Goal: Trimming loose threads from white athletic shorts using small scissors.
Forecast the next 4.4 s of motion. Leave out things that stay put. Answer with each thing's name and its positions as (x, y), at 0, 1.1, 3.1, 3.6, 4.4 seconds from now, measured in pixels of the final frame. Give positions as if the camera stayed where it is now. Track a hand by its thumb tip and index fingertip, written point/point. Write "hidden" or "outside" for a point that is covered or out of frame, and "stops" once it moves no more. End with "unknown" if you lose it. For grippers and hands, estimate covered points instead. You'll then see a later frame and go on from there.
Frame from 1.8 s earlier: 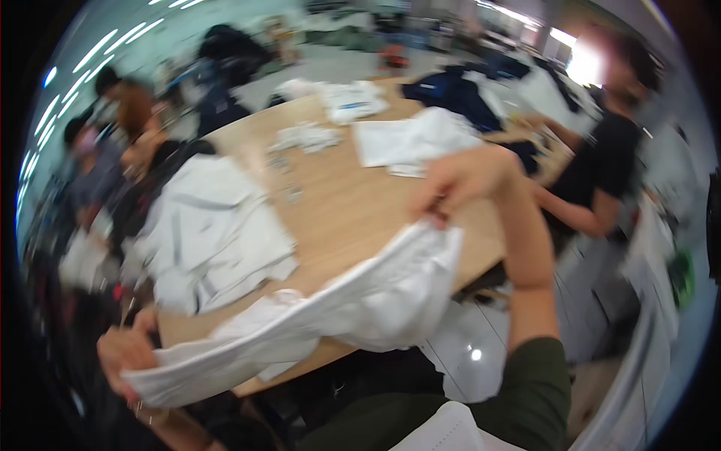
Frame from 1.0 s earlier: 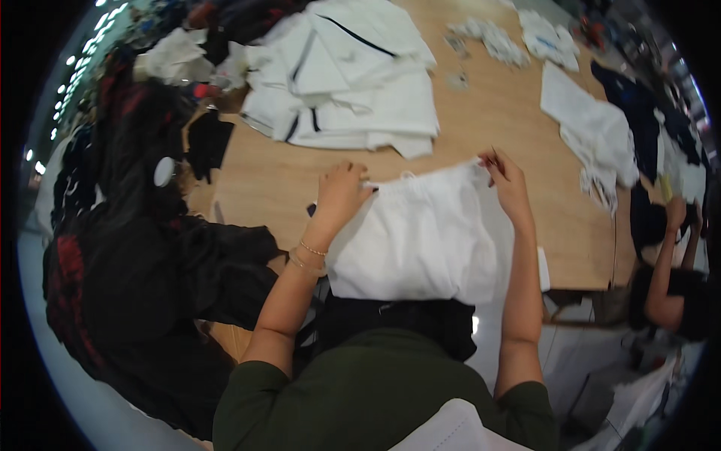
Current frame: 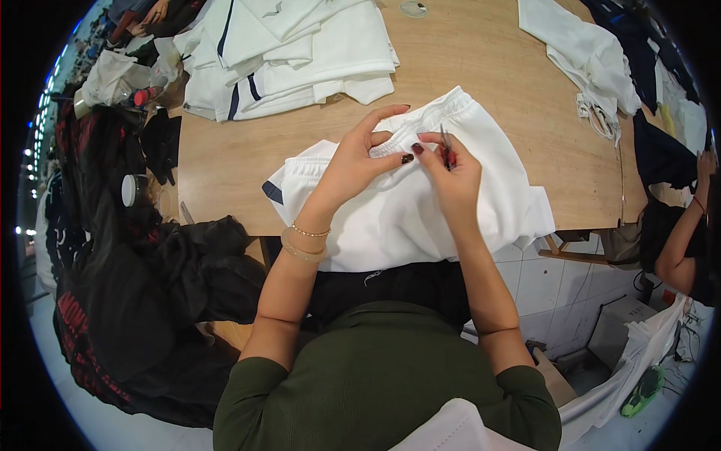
small red-handled thread scissors: (447, 150) (441, 153) (447, 154) (447, 133) (456, 153)
left hand: (406, 159)/(404, 110) (399, 167)/(404, 125) (402, 155)/(397, 134) (403, 162)/(411, 149) (400, 145)/(401, 144)
right hand: (421, 150)/(420, 147) (421, 147)/(425, 148) (433, 156)/(429, 147) (433, 148)/(432, 150) (457, 167)/(457, 138)

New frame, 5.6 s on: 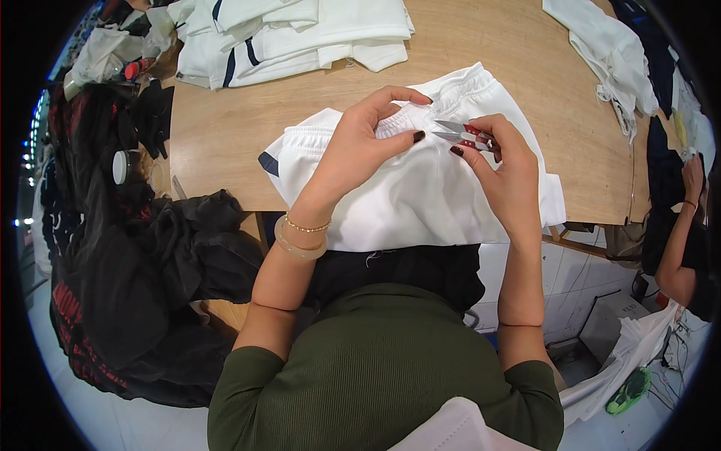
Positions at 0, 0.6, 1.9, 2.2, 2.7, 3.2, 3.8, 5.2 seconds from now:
white athletic shorts: (415, 177) (405, 172) (418, 174) (418, 171) (420, 174) (419, 167) (434, 172) (411, 175)
small red-handled thread scissors: (464, 134) (461, 129) (465, 134) (466, 133) (461, 133) (534, 111) (408, 125) (535, 116)
left hand: (415, 135)/(425, 108) (413, 134)/(424, 100) (411, 137)/(421, 101) (411, 135)/(419, 100) (414, 133)/(413, 104) (415, 130)/(411, 104) (390, 129)/(396, 101) (403, 117)/(402, 115)
right hand: (459, 147)/(475, 129) (463, 143)/(475, 125) (456, 147)/(473, 131) (456, 145)/(473, 130) (451, 144)/(467, 132) (510, 123)/(519, 102) (430, 131)/(431, 121) (536, 102)/(527, 109)

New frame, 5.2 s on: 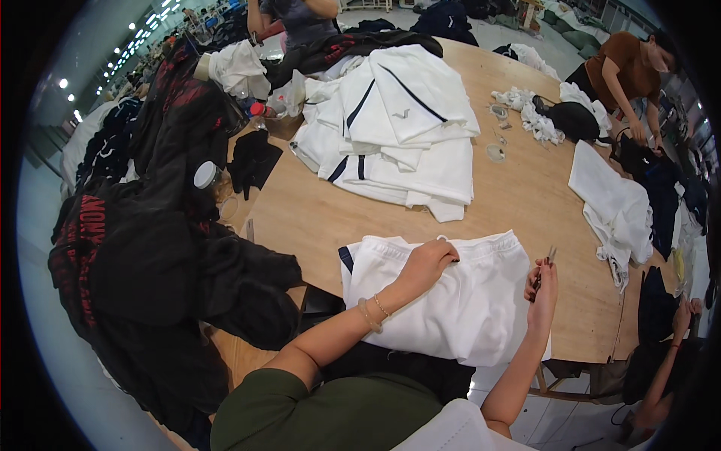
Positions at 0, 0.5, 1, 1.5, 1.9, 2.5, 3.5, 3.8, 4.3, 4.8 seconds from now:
small red-handled thread scissors: (543, 271) (502, 272) (493, 275) (490, 273) (497, 276) (479, 269) (472, 263) (468, 259) (508, 262) (509, 272)
left hand: (452, 257)/(452, 255) (441, 234)/(446, 235) (450, 257)/(451, 254) (453, 248)/(454, 247) (454, 256)/(455, 249) (452, 248)/(451, 246) (454, 243)/(453, 239) (454, 242)/(452, 239) (453, 251)/(452, 243) (459, 264)/(454, 260)
right hand: (546, 261)/(539, 266) (496, 278)/(501, 268) (486, 279)/(495, 275) (483, 278)/(494, 269) (487, 280)/(498, 274) (475, 273)/(485, 269) (469, 267)/(478, 264) (465, 263)/(473, 260) (504, 264)/(508, 262) (502, 271)/(506, 271)

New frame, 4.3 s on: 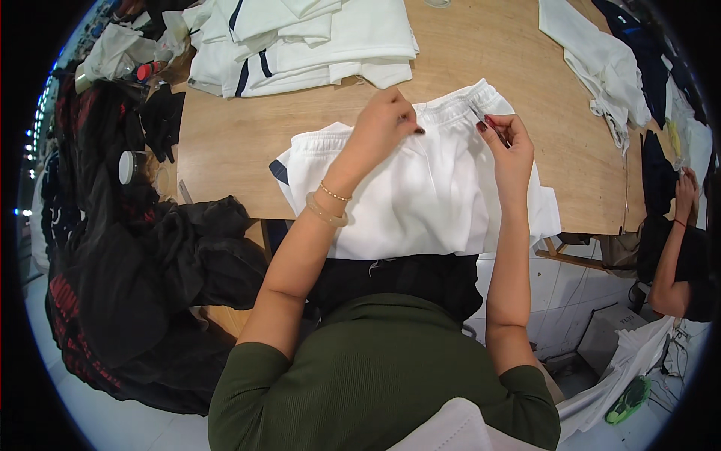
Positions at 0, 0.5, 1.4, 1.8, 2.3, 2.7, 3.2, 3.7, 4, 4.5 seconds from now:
small red-handled thread scissors: (488, 124) (491, 136) (492, 135) (467, 139) (480, 115) (466, 104) (519, 102) (488, 113) (495, 139) (482, 153)
left hand: (412, 122)/(409, 113) (426, 136)/(417, 133) (411, 130)/(406, 121) (409, 126)/(406, 118) (390, 94)/(382, 71) (401, 124)/(407, 103) (413, 119)/(423, 97) (433, 153)/(433, 142) (428, 145)/(428, 147) (422, 151)/(432, 146)
right hand: (483, 126)/(487, 123) (482, 136)/(487, 135) (486, 137)/(488, 132) (462, 145)/(471, 137) (455, 115)/(462, 109) (449, 111)/(447, 112) (501, 103)/(489, 87) (471, 115)/(471, 113) (493, 139)/(497, 144) (476, 159)/(483, 160)

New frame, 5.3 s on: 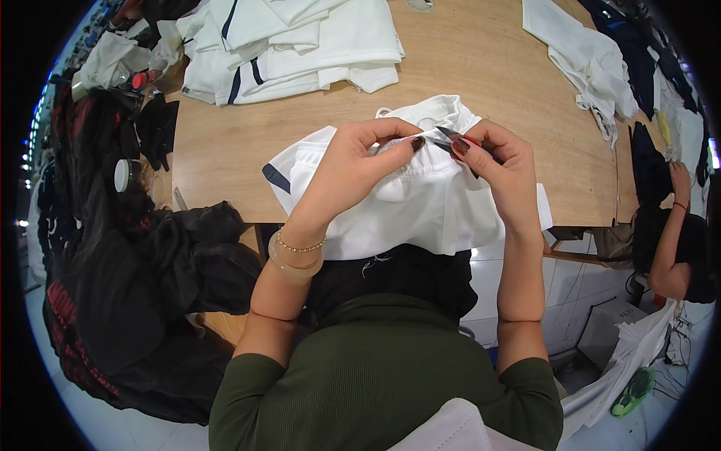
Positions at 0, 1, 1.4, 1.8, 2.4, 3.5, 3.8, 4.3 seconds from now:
small red-handled thread scissors: (461, 144) (463, 144) (478, 139) (469, 142) (468, 138) (485, 90) (474, 125) (464, 131)
right hand: (457, 146)/(460, 156) (462, 158)/(465, 132) (471, 153)/(476, 128) (467, 154)/(471, 128) (465, 153)/(470, 125) (471, 92)/(468, 99) (478, 136)/(482, 110) (467, 144)/(468, 116)

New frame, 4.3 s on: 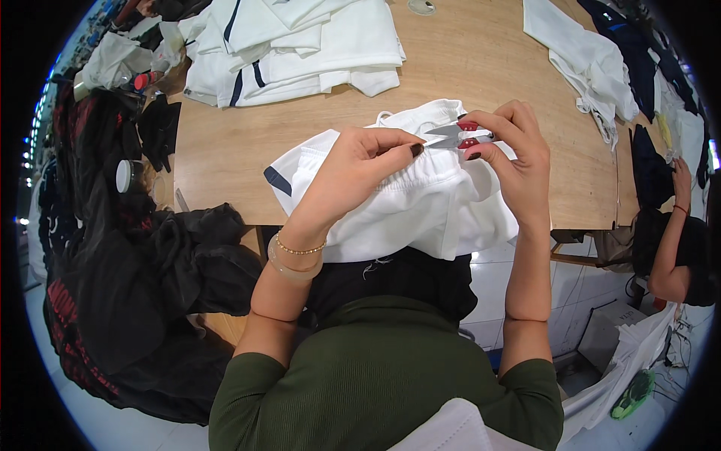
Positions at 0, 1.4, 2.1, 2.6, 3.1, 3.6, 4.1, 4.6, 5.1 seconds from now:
white athletic shorts: (406, 195) (416, 191) (424, 209) (404, 164) stops
small red-handled thread scissors: (464, 135) (508, 112) (495, 156) (484, 183) (469, 122) stops
left hand: (408, 154)/(420, 150) (413, 148)/(422, 148) (326, 203)/(325, 185) (314, 177)/(328, 153) (392, 146)/(391, 136) (336, 137)/(337, 133) (381, 148)/(383, 140) (383, 140)/(378, 128) (387, 146)/(383, 136)
right hand: (467, 148)/(467, 121) (480, 136)/(485, 114) (501, 172)/(488, 168) (501, 179)/(482, 162) (448, 123)/(438, 123) stops

